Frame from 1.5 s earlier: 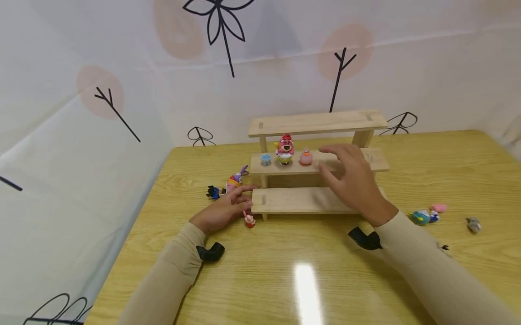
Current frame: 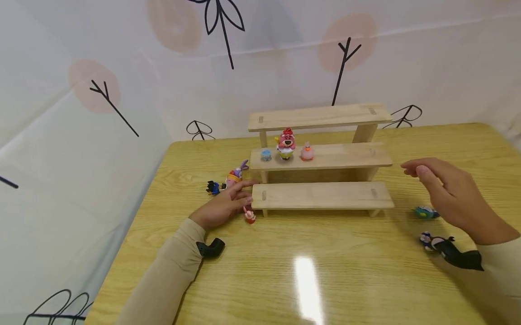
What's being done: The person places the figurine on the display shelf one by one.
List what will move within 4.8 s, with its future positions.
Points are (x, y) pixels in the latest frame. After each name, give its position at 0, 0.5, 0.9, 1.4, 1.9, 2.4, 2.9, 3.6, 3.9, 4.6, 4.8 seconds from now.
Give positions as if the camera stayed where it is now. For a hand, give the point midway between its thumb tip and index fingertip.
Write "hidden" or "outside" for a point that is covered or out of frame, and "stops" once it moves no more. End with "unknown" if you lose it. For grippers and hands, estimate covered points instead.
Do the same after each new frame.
small bright pink figurine: (444, 205) (444, 205) (444, 205) (443, 203) (436, 201) (436, 198) (434, 194) (431, 180) (425, 174) (382, 165) (369, 164)
right hand: (417, 168) (433, 180) (441, 197) (449, 196) (441, 200) (436, 201) (437, 196) (431, 180) (428, 176) (387, 166) (374, 164)

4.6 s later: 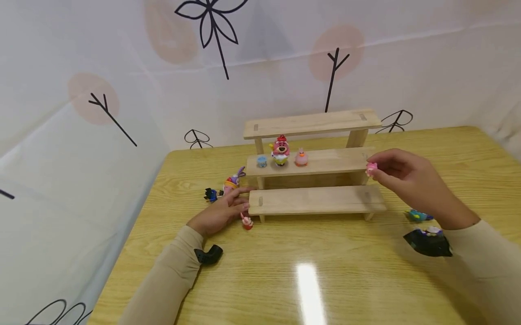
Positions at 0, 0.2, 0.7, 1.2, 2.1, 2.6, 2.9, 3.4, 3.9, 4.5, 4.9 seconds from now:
small bright pink figurine: (371, 169) (359, 167) (338, 157) (322, 157) stops
right hand: (378, 169) (366, 168) (343, 158) (327, 157) (325, 159) (325, 158) (326, 157) (339, 158) (383, 158) (419, 187) (423, 209)

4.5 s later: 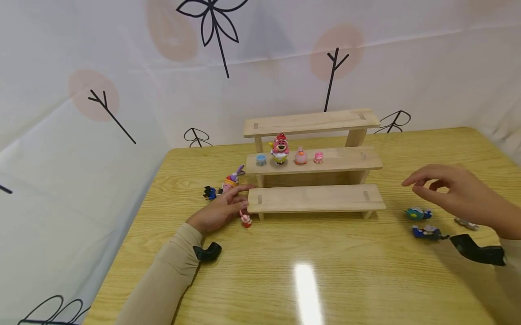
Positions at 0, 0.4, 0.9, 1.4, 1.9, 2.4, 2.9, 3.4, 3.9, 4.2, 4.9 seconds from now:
figurine with teal horned hat: (418, 214) (418, 214) (415, 214) (413, 211) (411, 210) (405, 205) (399, 203) (391, 201) (378, 191) (371, 183) (351, 163)
right hand: (416, 186) (420, 208) (419, 209) (416, 209) (414, 211) (410, 208) (405, 205) (398, 205) (384, 194) (375, 184) (355, 165)

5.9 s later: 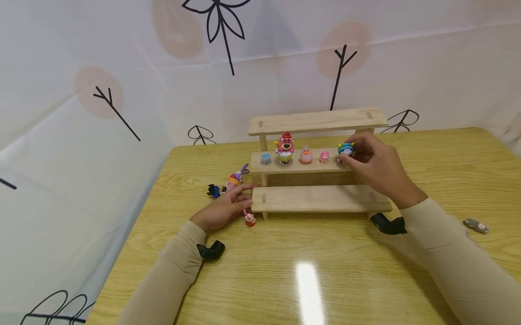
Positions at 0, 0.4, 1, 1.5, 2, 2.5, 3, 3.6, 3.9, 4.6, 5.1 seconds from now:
right hand: (351, 150) (351, 150) (351, 151) (350, 150) (353, 150) (372, 157) (415, 174) (435, 217) (441, 228) (439, 236) (433, 229)

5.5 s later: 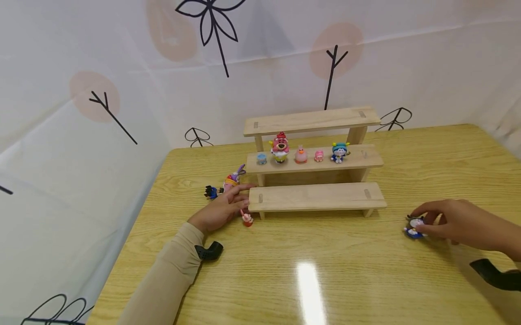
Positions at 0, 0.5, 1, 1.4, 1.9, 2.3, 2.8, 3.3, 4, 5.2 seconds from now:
figurine with dark horned hat: (415, 227) (410, 221) (406, 202) (405, 180) (389, 159) (375, 153) (368, 151) (366, 150) stops
right hand: (421, 223) (415, 219) (414, 201) (416, 181) (398, 161) (385, 154) (376, 153) (375, 150) (372, 146) (458, 161)

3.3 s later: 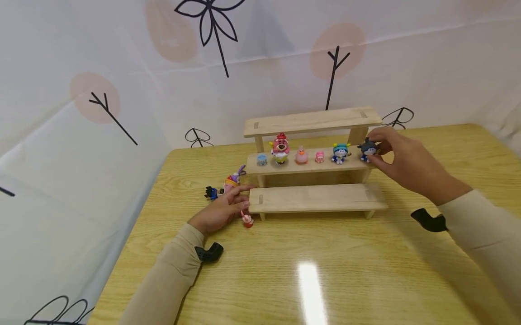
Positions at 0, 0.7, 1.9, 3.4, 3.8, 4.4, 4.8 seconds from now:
small gray figurine: (470, 221) (470, 221) (470, 221) hidden hidden (424, 200) (409, 191)
right hand: (377, 150) (374, 146) (462, 161) unknown

